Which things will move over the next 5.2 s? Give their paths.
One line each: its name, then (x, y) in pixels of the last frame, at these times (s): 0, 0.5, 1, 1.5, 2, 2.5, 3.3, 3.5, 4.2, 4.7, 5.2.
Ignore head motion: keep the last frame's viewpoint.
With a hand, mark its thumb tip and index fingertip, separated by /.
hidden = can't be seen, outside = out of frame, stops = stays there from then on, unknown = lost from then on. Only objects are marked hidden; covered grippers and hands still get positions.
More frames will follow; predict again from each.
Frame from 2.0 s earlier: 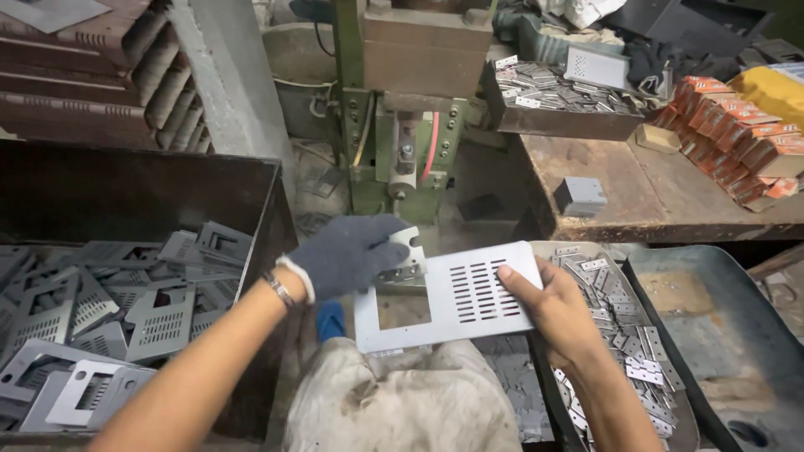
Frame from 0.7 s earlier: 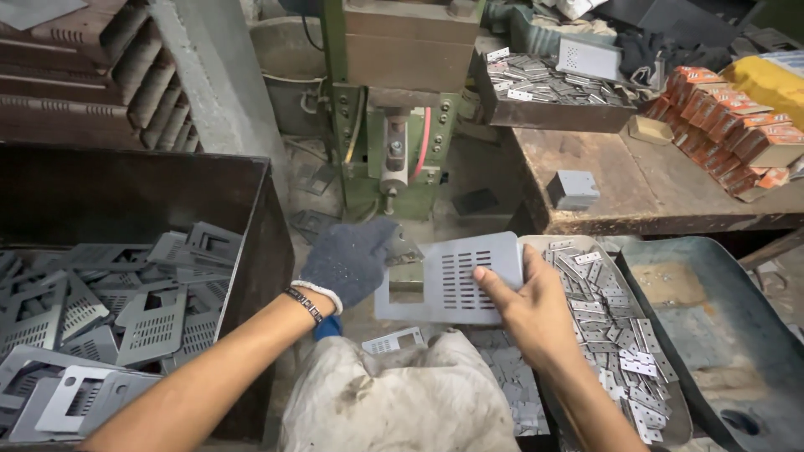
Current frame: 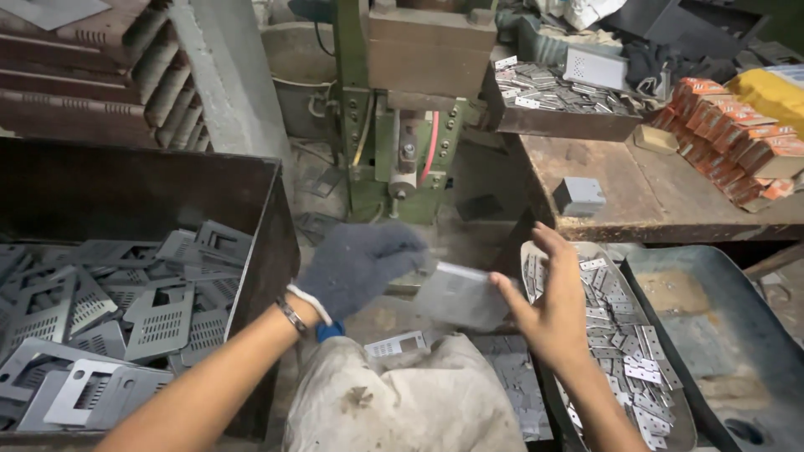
grey vented metal panel with hinged flap: (442, 294) (444, 347) (440, 263) (440, 251) (438, 286) (446, 267) (438, 267) (438, 262) (437, 261) (435, 301) (435, 282)
left hand: (419, 260)/(418, 253) (422, 296)/(424, 283) (416, 280)/(424, 263) (432, 257)/(431, 248) (396, 239)/(397, 233) (375, 235)/(381, 219) (236, 143)/(270, 129) (352, 216)/(328, 178) (398, 281)/(401, 235) (399, 269)/(394, 248) (410, 270)/(407, 259)
right hand: (497, 276)/(538, 229) (440, 302)/(452, 299) (443, 273)/(466, 273) (446, 263)/(474, 272) (601, 185)/(599, 145) (501, 244)/(505, 220) (509, 262)/(506, 253) (510, 258)/(503, 249) (511, 260)/(496, 261) (496, 265)/(487, 262) (500, 245)/(493, 239)

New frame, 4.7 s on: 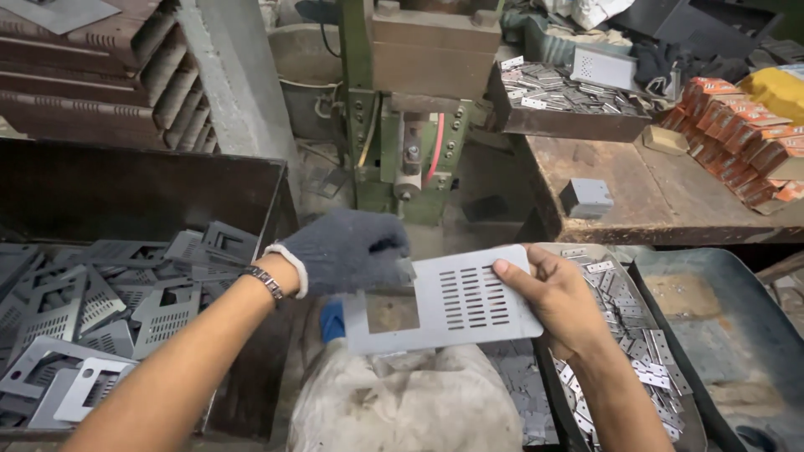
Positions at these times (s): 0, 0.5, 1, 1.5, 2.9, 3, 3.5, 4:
grey vented metal panel with hinged flap: (440, 301) (439, 283) (441, 288) (454, 330) (463, 261) (461, 261) (454, 248) (473, 322)
left hand: (403, 269)/(398, 248) (414, 270)/(411, 259) (418, 284)/(413, 274) (423, 334)/(420, 322) (394, 257)/(401, 242) (393, 257)/(395, 248) (393, 250)/(399, 231) (426, 253)/(427, 247)
right hand: (501, 265)/(492, 262) (505, 245)/(497, 238) (492, 240)/(481, 260) (491, 254)/(487, 278) (555, 234)/(535, 235) (553, 233)/(534, 233) (544, 228)/(525, 234) (552, 291)/(532, 295)

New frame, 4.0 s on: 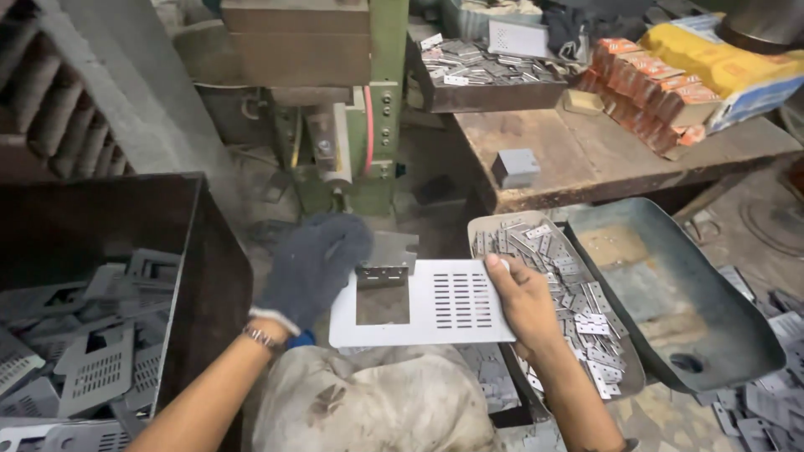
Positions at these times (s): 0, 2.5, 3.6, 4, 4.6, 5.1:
grey vented metal panel with hinged flap: (423, 303) hidden hidden hidden (541, 124) (541, 124)
grey vented metal panel with square cutout: hidden hidden hidden (57, 257) (322, 266) (328, 259)
small steel hinge: hidden hidden hidden hidden (343, 221) (361, 230)
left hand: (359, 244)/(361, 237) (147, 339)/(124, 340) (127, 341)/(113, 351) (52, 280)/(44, 277) (255, 271)/(275, 267) (260, 256)/(288, 259)

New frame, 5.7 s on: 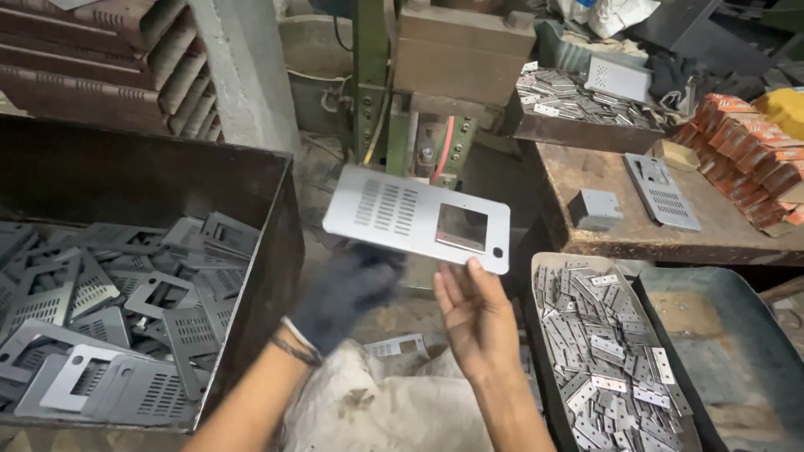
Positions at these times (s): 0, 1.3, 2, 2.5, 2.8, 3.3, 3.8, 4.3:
grey vented metal panel with square cutout: (421, 218) (391, 191) (380, 173) (381, 136) (385, 132) (381, 131) (395, 129) (393, 134)
small steel hinge: (460, 244) (434, 227) (423, 201) (423, 154) (424, 149) (430, 147) (435, 145) hidden
left hand: (372, 254)/(389, 241) (383, 234)/(386, 214) (374, 210)/(378, 196) (378, 163)/(377, 157) (384, 147)/(383, 145) (377, 149)/(381, 148) (349, 138)/(350, 132) (359, 138)/(358, 137)
right hand: (475, 265)/(468, 254) (487, 246)/(479, 238) (477, 218)/(467, 214) (476, 164)/(471, 167) (475, 156)/(468, 158) (475, 156)/(470, 160) (483, 156)/(479, 159) (493, 156)/(493, 158)

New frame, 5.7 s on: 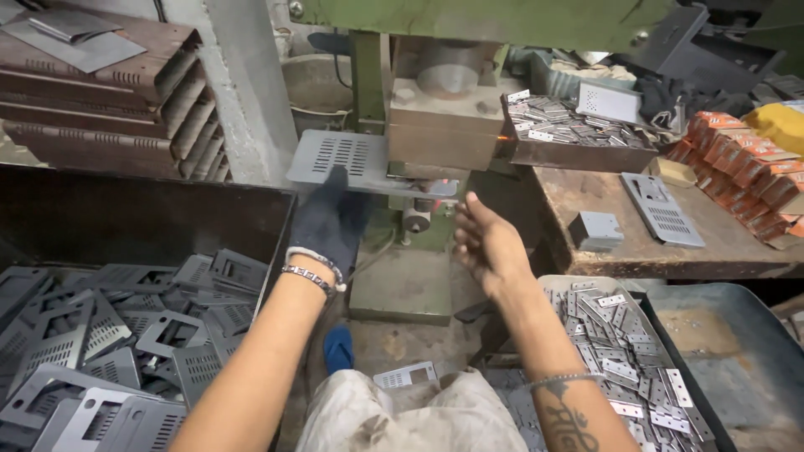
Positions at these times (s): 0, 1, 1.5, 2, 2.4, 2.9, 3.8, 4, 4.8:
grey vented metal panel with square cutout: (377, 167) (422, 334) (442, 307) (452, 304) (458, 298) (459, 297) (466, 300) (463, 299) (418, 287)
small steel hinge: hidden hidden hidden hidden (416, 298) (419, 295) (427, 296) (427, 302) (387, 295)
left hand: (339, 173)/(343, 164) (407, 319)/(414, 304) (407, 311)/(406, 296) (412, 302)/(410, 279) (400, 311)/(405, 291) (397, 304)/(395, 288) (399, 312)/(410, 292) (399, 317)/(415, 300) (358, 313)/(373, 299)
right hand: (473, 199)/(461, 211) (471, 281)/(463, 269) (492, 261)/(488, 250) (503, 260)/(500, 249) (528, 254)/(518, 246) (528, 261)/(524, 250) (540, 258)/(531, 254) (533, 253)/(524, 254) (573, 234)/(612, 226)

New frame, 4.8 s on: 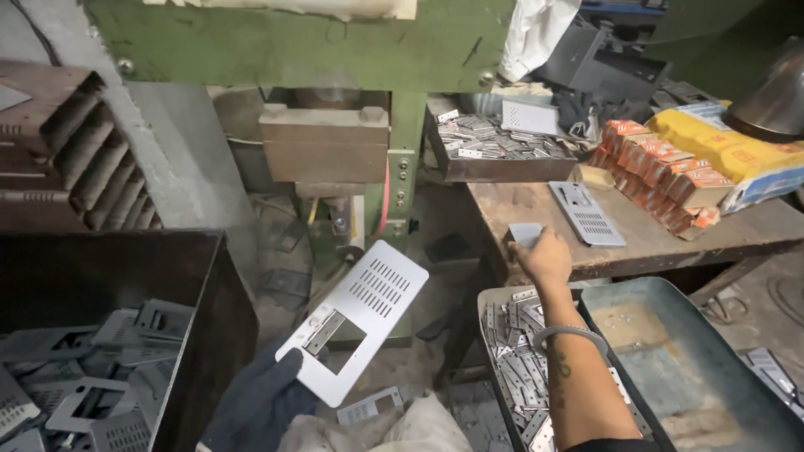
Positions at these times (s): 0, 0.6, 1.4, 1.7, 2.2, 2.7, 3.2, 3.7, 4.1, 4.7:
grey vented metal panel with square cutout: (357, 320) (371, 308) (387, 315) stops
small steel hinge: (324, 333) (342, 322) hidden hidden (350, 329) stops
small square grey metal flap: (526, 234) (468, 230) (370, 344) (367, 348) stops
left hand: (293, 357)/(311, 339) (316, 341)/(334, 324) (328, 351)/(350, 330) (341, 356)/(354, 342) (338, 358)/(347, 339) stops
right hand: (510, 246)/(544, 235) (471, 256)/(499, 235) (413, 322)/(411, 312) (407, 334)/(409, 320) (406, 342)/(408, 320) (405, 344)/(407, 318) (406, 348)/(407, 319) (408, 347)/(411, 317) (407, 345)/(411, 317) (404, 337)/(407, 317)

